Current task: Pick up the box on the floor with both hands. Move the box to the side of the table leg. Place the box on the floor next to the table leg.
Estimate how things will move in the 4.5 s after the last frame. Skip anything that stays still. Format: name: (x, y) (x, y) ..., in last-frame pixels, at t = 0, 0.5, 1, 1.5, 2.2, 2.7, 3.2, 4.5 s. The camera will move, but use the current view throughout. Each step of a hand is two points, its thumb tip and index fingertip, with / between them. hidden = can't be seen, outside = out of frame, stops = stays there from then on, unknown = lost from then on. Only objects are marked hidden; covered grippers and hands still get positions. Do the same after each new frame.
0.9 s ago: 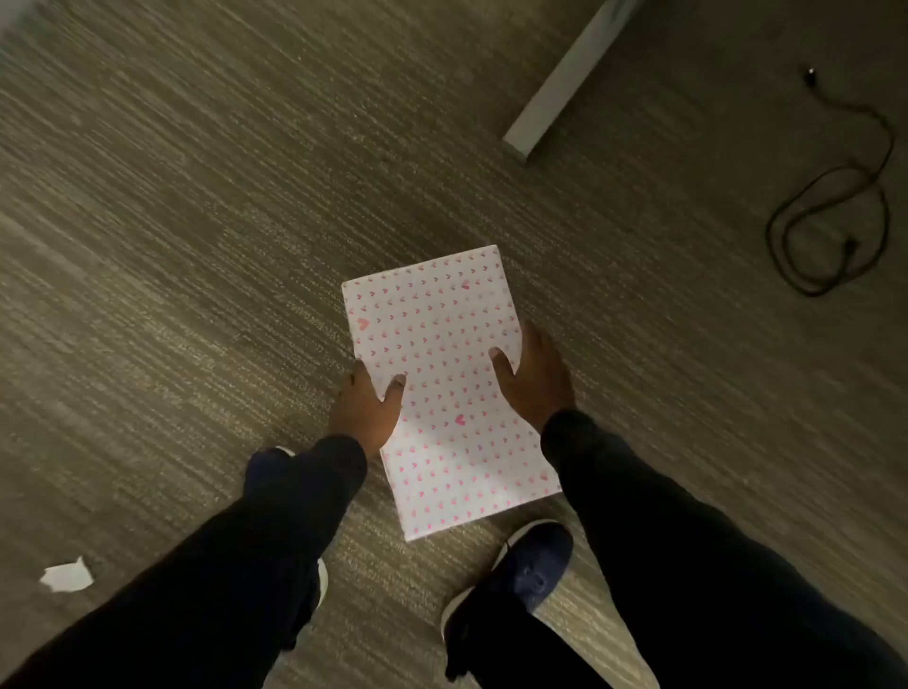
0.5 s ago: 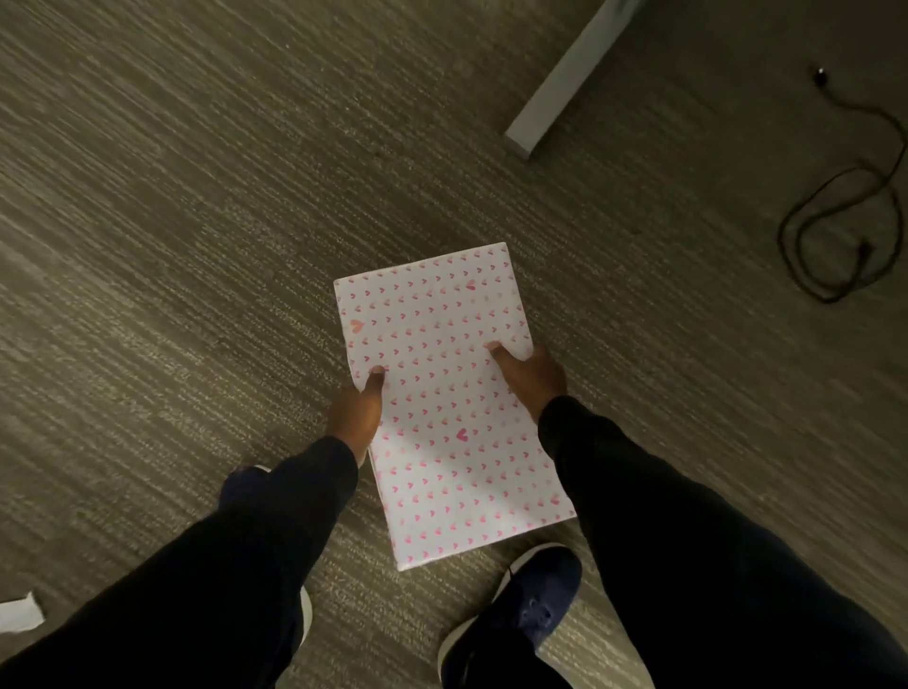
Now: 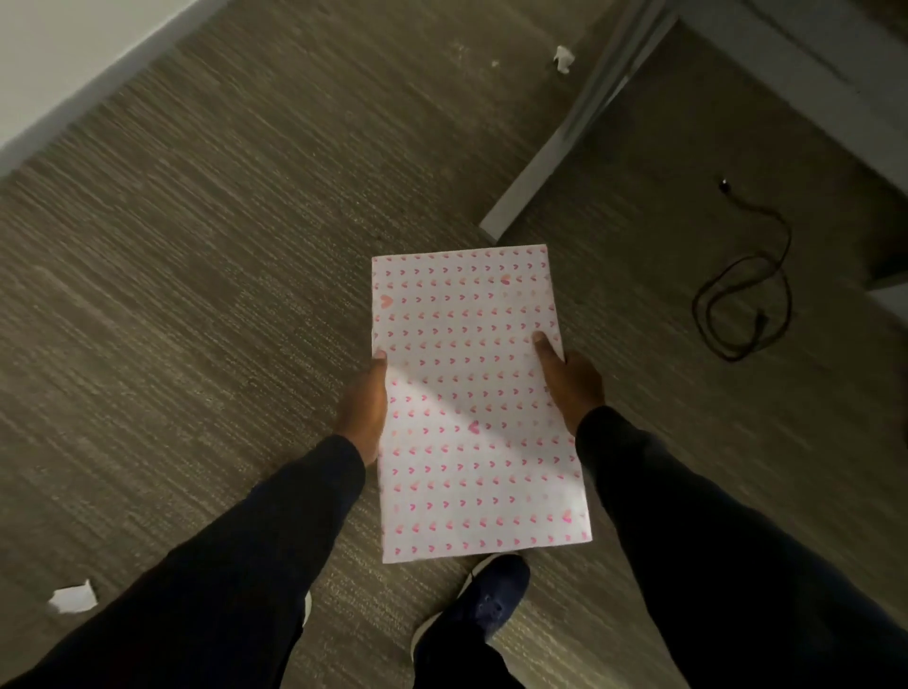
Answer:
white box with pink hearts: (472, 399) (546, 279) (564, 253) (605, 262) (616, 260) (618, 218) (624, 197) (617, 176)
left hand: (389, 345)/(412, 364) (430, 235)/(456, 267) (540, 227)/(514, 237) (585, 261)/(553, 235) (585, 336)/(612, 275) (572, 270)/(597, 231) (569, 233)/(571, 197) (545, 249)/(555, 193)
right hand: (546, 329)/(536, 361) (615, 200)/(607, 261) (599, 207)/(612, 241) (639, 229)/(643, 243) (643, 226)/(677, 215) (640, 234)/(667, 214) (609, 251)/(645, 221) (584, 240)/(624, 201)

